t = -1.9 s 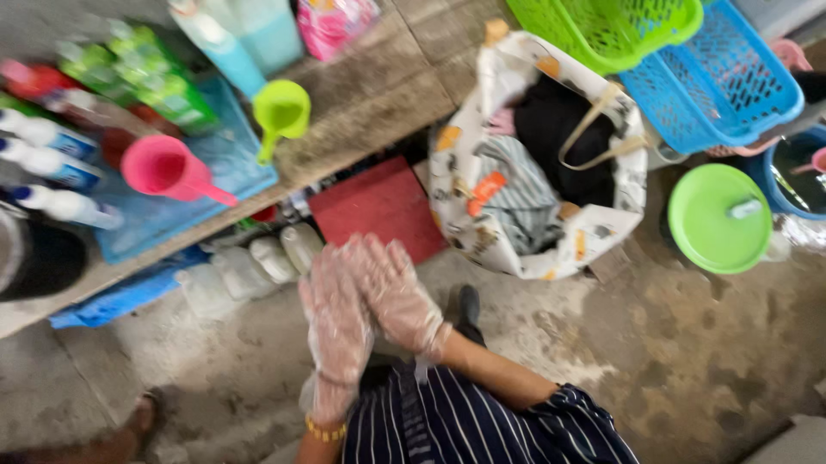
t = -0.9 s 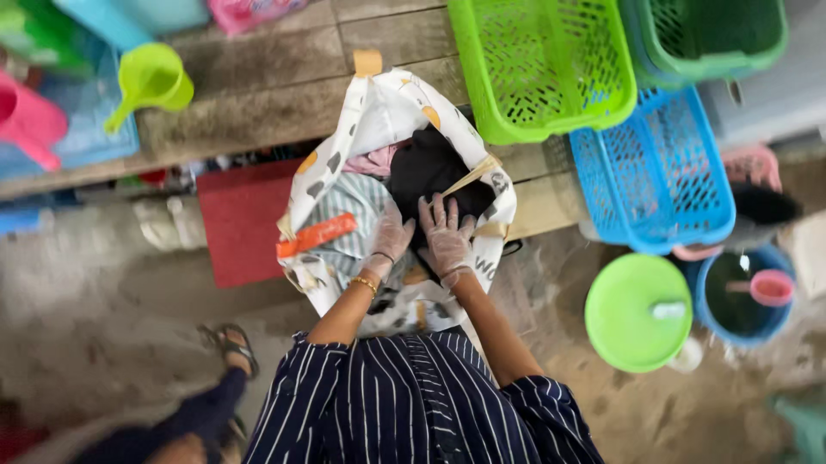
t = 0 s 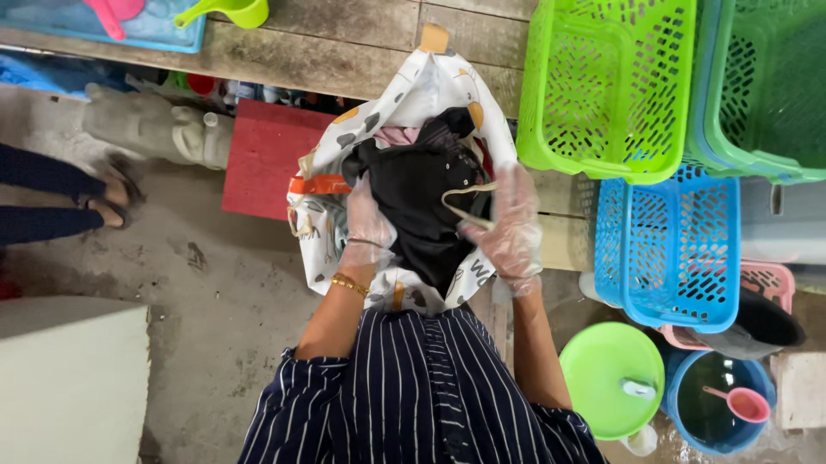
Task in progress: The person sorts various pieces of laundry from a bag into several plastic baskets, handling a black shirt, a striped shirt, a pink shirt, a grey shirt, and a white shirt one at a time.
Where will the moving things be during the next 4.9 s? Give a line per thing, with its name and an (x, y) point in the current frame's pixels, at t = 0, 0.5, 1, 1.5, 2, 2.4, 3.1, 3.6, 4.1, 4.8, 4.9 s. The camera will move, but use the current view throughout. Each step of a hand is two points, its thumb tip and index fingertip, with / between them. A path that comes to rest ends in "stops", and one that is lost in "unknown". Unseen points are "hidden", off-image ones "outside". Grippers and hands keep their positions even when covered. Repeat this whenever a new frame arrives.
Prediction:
black shirt: (416, 200) (446, 189) (421, 195) (452, 204) (456, 195) (462, 231) (437, 207) (471, 199) (428, 157) (456, 171) (466, 166)
left hand: (370, 174)/(382, 165) (409, 213)/(383, 173) (381, 178)/(395, 187) (425, 187)/(415, 177) (445, 191)/(425, 140) (464, 195)/(458, 176) (378, 144)/(392, 136) (477, 191)/(470, 153) (407, 118)/(414, 106) (452, 178)/(453, 169) (466, 173)/(471, 161)
right hand: (469, 227)/(504, 176) (481, 175)/(481, 156) (439, 223)/(433, 198) (487, 163)/(491, 173) (479, 200)/(487, 182) (474, 221)/(480, 175) (509, 207)/(516, 176) (483, 166)/(499, 122) (430, 233)/(439, 195) (451, 230)/(496, 169) (475, 204)/(507, 162)

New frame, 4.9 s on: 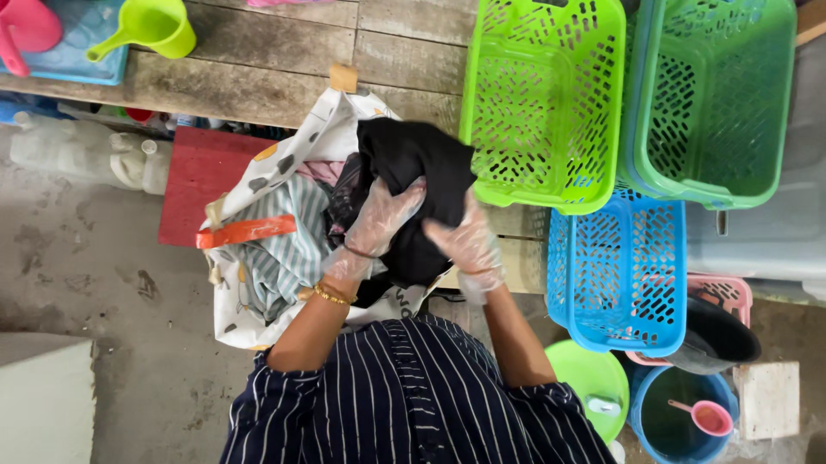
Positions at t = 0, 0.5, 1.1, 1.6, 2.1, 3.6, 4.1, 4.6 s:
black shirt: (419, 187) (592, 62) (362, 76) stops
lime green plastic basket: (543, 103) (543, 103) (553, 78) (544, 93) (454, 29) (356, 49) stops
green plastic basket: (712, 101) (712, 101) (712, 101) (712, 101) (712, 101) (689, 145) (678, 123) (585, 131)
left hand: (418, 194)/(421, 183) (465, 196)/(458, 162) (452, 151)/(431, 132) (448, 132)/(445, 102) (373, 178)/(370, 169) (627, 156)/(622, 145) (603, 147)/(600, 131) (498, 139)/(487, 124)
right hand: (427, 224)/(456, 182) (594, 112)/(631, 97) (555, 175)/(587, 186) (532, 176)/(525, 187) (434, 119)/(430, 124) (651, 206)/(661, 221) (679, 210)/(680, 225) (617, 213)/(632, 213)

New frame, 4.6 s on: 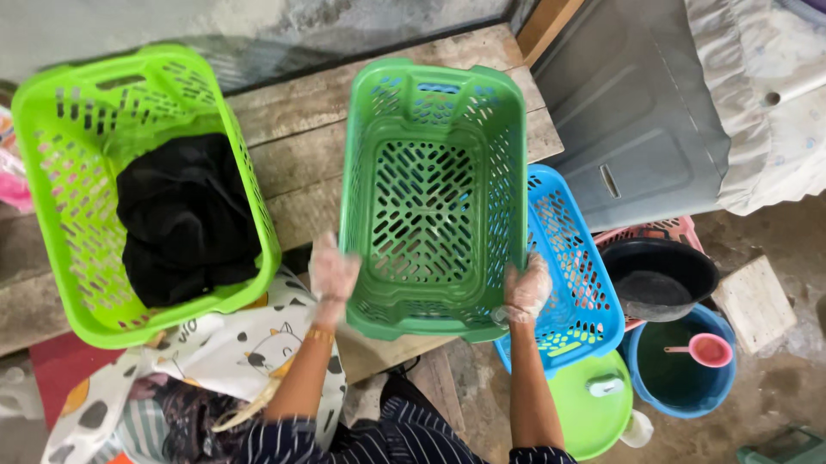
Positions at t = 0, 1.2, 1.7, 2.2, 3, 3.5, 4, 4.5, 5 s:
green plastic basket: (435, 200) (198, 258) (337, 161) (358, 184) stops
teal blue plastic basket: hidden (456, 253) (578, 291) (549, 180) (566, 203) (577, 202) (499, 187) (399, 237) (395, 342)
green plastic basket: hidden hidden hidden hidden hidden (480, 289) (554, 160) (576, 140) (504, 266)
left hand: (352, 250)/(333, 241) (147, 341)/(136, 317) (285, 201)/(283, 193) (343, 206)/(341, 200) (485, 209)/(484, 211) (497, 194)/(493, 185) (416, 234)/(408, 210) (321, 322)/(307, 299) (326, 437)/(311, 408)
right hand: (509, 265)/(524, 258) (494, 387)/(505, 363) (571, 428)/(592, 407) (614, 287)/(608, 286) (638, 282)/(649, 280) (680, 259)/(686, 250) (596, 269)/(608, 260) (612, 214)/(622, 208) (535, 434)/(529, 377)

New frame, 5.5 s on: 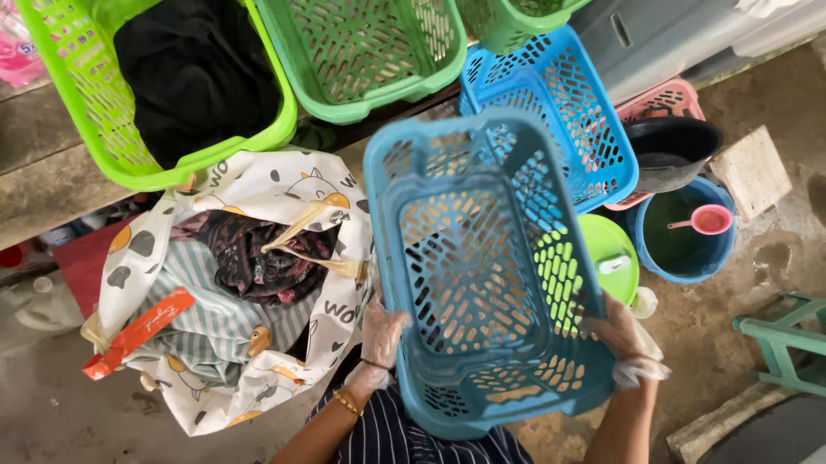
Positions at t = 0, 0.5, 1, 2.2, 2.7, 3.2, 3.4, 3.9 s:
green plastic basket: (361, 45) (361, 45) (361, 45) (361, 45) (361, 45) outside outside outside
teal blue plastic basket: (484, 271) (449, 214) (437, 209) (430, 210) (423, 202) stops
green plastic basket: (523, 19) (523, 19) (523, 19) (523, 19) (523, 19) outside outside outside
left hand: (402, 312)/(389, 297) (402, 273)/(380, 258) (396, 285)/(386, 273) (416, 276)/(408, 271) (412, 125)/(410, 132) (397, 70)/(399, 73) (404, 68)/(404, 69) (332, 178)/(328, 164)
right hand: (582, 325)/(578, 294) (530, 232)/(537, 218) (521, 222)/(530, 211) (519, 290)/(521, 280) (510, 207)/(510, 198) outside outside/(511, 10) (392, 135)/(388, 127)

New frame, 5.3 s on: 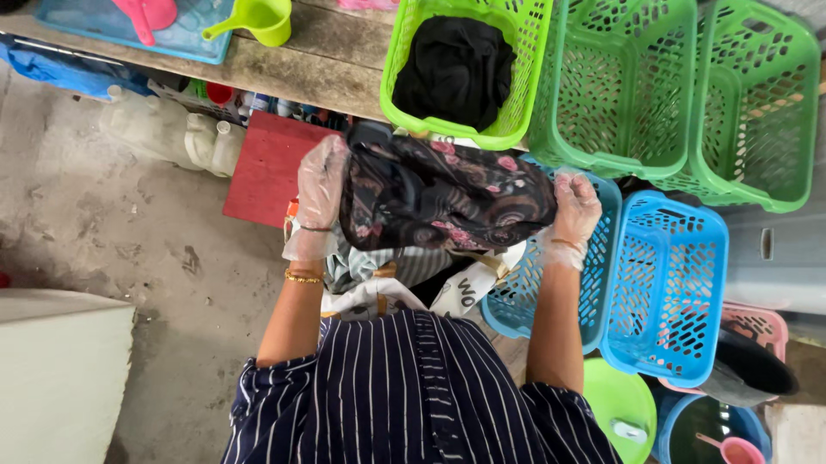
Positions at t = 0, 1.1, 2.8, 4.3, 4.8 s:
dark floral garment: (441, 193) (590, 89) (590, 74) stops
grey-green shirt: hidden (435, 210) (627, 74) (552, 63) (552, 63)
green and white striped shirt: (374, 264) (385, 236) (388, 231) (431, 223) (432, 210)
left hand: (340, 144)/(344, 153) (391, 230)/(392, 231) (375, 244)/(356, 240) (398, 159)/(413, 141) (456, 208)/(452, 184)
right hand: (561, 178)/(564, 176) (466, 174)/(465, 166) (698, 16)/outside (496, 207)/(490, 188) (485, 178)/(480, 144)

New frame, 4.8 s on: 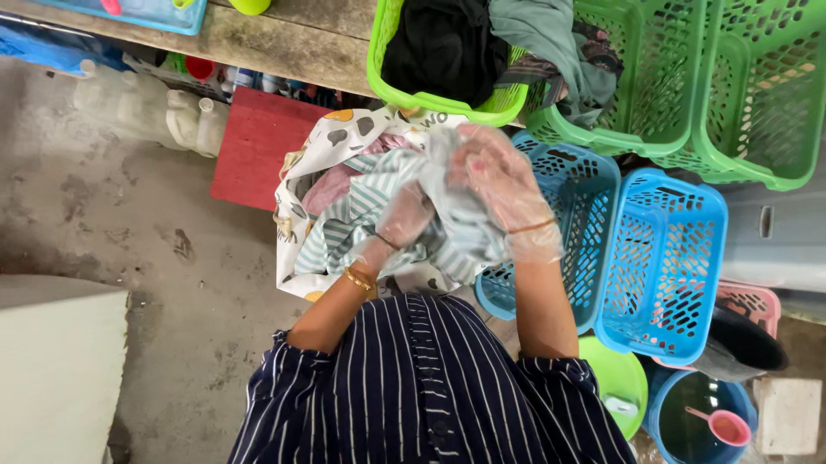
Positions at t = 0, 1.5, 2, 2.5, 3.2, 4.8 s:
green and white striped shirt: (419, 206) (409, 178) (349, 169) (424, 176) (387, 164) (403, 147)
left hand: (445, 202)/(442, 176) (408, 196)/(402, 165) (373, 167)/(317, 141) (367, 198)/(332, 161) (328, 126)/(334, 108) (312, 158)/(324, 146)
right hand: (473, 177)/(467, 138) (432, 216)/(458, 169) (447, 175)/(450, 167) (559, 167)/(555, 146) (484, 186)/(484, 149) (499, 183)/(492, 179)

